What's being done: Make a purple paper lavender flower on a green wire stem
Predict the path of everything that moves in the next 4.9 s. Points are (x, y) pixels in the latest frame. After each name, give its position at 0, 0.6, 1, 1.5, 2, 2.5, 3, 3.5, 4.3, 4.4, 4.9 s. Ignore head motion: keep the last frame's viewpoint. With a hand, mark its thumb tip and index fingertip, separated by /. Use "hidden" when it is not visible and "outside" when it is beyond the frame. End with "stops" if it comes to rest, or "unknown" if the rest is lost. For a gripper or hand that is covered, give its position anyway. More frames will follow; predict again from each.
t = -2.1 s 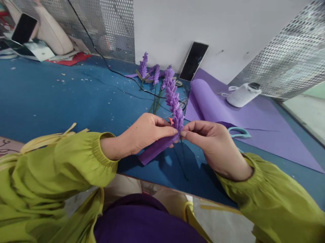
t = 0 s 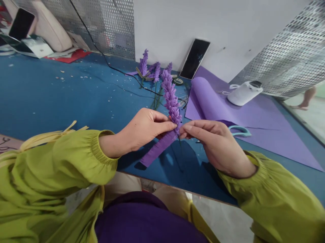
purple paper lavender with strip on wire stem: (174, 111) (177, 111) (180, 111) (180, 112) (174, 112) (170, 109) (172, 110) (171, 110) (162, 104) (158, 100) (152, 94)
blue hot glue gun: (180, 116) (180, 116) (180, 116) (180, 116) (180, 116) (180, 116) (180, 116) (180, 116) (180, 116) (180, 116) (172, 133)
left hand: (179, 125)/(172, 136) (179, 126)/(178, 134) (181, 129)/(183, 132) (179, 132)/(173, 139) (184, 128)/(175, 137) (177, 125)/(175, 133) (175, 129)/(169, 139) (180, 128)/(180, 132) (173, 117)/(170, 119) (169, 111)/(165, 113) (165, 102)/(162, 107)
right hand: (181, 128)/(180, 133) (178, 131)/(179, 132) (177, 132)/(181, 134) (180, 133)/(183, 135) (183, 134)/(185, 139) (184, 125)/(185, 130) (178, 135)/(177, 137) (177, 135)/(179, 135) (192, 116)/(185, 114) (193, 116)/(181, 110) (189, 129)/(176, 125)

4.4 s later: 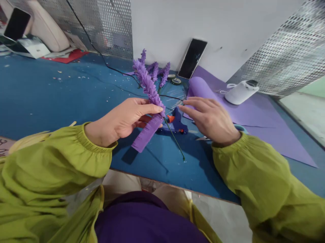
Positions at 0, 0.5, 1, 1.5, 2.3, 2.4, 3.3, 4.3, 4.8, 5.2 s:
purple paper lavender with strip on wire stem: (156, 100) (149, 94) (148, 96) stops
blue hot glue gun: (176, 126) (170, 132) (204, 111) (190, 125) (188, 133) (188, 133) (187, 137) (186, 143) (194, 139) (190, 118)
left hand: (167, 110)/(163, 113) (163, 101)/(160, 106) (162, 103)/(157, 107) (162, 102)/(158, 106) (162, 102)/(158, 105) (162, 102)/(158, 105) (162, 102)/(158, 105) (161, 104)/(158, 105) (160, 103)/(156, 105) (158, 101)/(154, 105)
right hand: (191, 115)/(179, 109) (187, 128)/(175, 124) (192, 122)/(191, 117) (184, 138)/(190, 131) (181, 144)/(191, 137) (180, 144)/(191, 137) (179, 145)/(190, 140) (181, 145)/(189, 144) (182, 146)/(189, 138) (185, 128)/(188, 120)

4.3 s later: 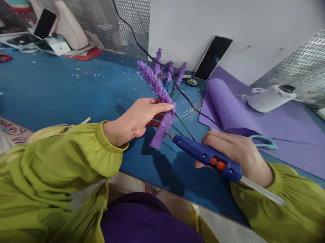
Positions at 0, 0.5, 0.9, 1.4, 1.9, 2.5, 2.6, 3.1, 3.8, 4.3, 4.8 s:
purple paper lavender with strip on wire stem: (165, 97) (164, 96) (162, 96) (173, 99) (206, 109) (200, 116) (200, 115) (198, 118) (195, 119) (195, 119) (198, 117)
blue hot glue gun: (207, 157) (218, 153) (211, 126) (187, 137) hidden hidden hidden hidden (193, 125) stops
left hand: (178, 108)/(174, 108) (177, 107)/(172, 108) (175, 105)/(170, 108) (189, 114)/(181, 116) (223, 132)/(212, 131) (214, 137)/(205, 137) (215, 137)/(206, 136) (206, 140)/(197, 146) (202, 136)/(191, 145) (200, 140)/(183, 149) (206, 137)/(198, 143)
right hand: (197, 155)/(206, 155) (199, 157)/(208, 149) (202, 137)/(206, 127) (206, 142)/(188, 128) (217, 133)/(214, 136) (205, 141)/(208, 144) (206, 140)/(209, 142) (208, 140)/(209, 143) (209, 137)/(207, 143) (202, 144)/(203, 145) (203, 142)/(205, 144)

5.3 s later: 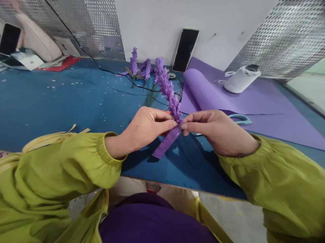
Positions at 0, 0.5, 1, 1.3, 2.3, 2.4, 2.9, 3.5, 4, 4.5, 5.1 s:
purple paper lavender with strip on wire stem: (173, 104) (176, 104) (171, 104) (167, 108) (170, 105) (172, 104) (174, 105) (165, 106) (166, 106) (169, 107) (172, 105)
left hand: (179, 122)/(177, 129) (181, 126)/(177, 134) (184, 126)/(175, 134) (179, 122)/(167, 135) (177, 123)/(163, 135) (179, 122)/(169, 135) (178, 127)/(173, 136) (180, 121)/(169, 133) (178, 120)/(170, 133) (178, 124)/(164, 136) (181, 124)/(174, 132)
right hand: (177, 126)/(183, 130) (182, 125)/(185, 128) (186, 128)/(187, 134) (185, 126)/(185, 134) (177, 129)/(179, 130) (178, 128)/(180, 129) (181, 127)/(183, 129) (183, 124)/(182, 129) (178, 127)/(181, 130) (176, 130)/(179, 132) (183, 125)/(186, 130)

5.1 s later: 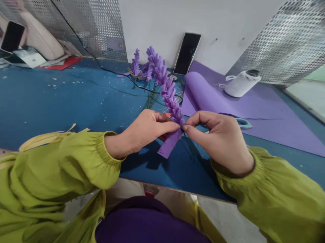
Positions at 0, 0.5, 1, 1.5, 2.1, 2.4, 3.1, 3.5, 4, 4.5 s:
left hand: (182, 126)/(175, 134) (176, 128)/(165, 137) (176, 126)/(162, 136) (177, 127)/(161, 137) (180, 122)/(173, 132) (179, 125)/(173, 135) (179, 123)/(173, 134) (183, 126)/(177, 135) (181, 129)/(178, 136) (185, 125)/(169, 137)
right hand: (185, 127)/(187, 132) (185, 131)/(184, 139) (179, 127)/(183, 133) (179, 133)/(181, 134) (177, 128)/(180, 132) (177, 130)/(180, 131) (179, 128)/(180, 130) (175, 130)/(181, 133) (180, 128)/(184, 129) (184, 130)/(185, 136)

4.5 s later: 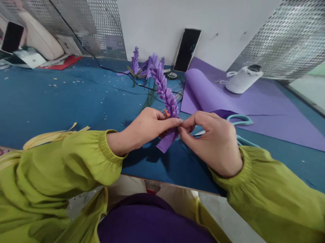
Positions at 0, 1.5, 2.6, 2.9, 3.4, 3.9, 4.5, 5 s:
purple paper lavender with strip on wire stem: (172, 106) (168, 108) (156, 88) (152, 84) (129, 74) (128, 76) (136, 81) (136, 81)
blue hot glue gun: (168, 114) (168, 114) (168, 114) (168, 114) (178, 115) (198, 107) (178, 115) (179, 120)
left hand: (184, 122)/(168, 134) (180, 122)/(173, 128) (172, 91)/(167, 98) (172, 95)/(164, 101) (144, 75)/(147, 87) (144, 78)/(145, 89) (153, 88)/(152, 97) (153, 87)/(152, 97)
right hand: (183, 127)/(184, 133) (175, 129)/(179, 132) (189, 111)/(173, 106) (183, 116)/(168, 113) (183, 122)/(178, 117) (193, 131)/(190, 117) (180, 135)/(185, 122) (182, 131)/(188, 128)

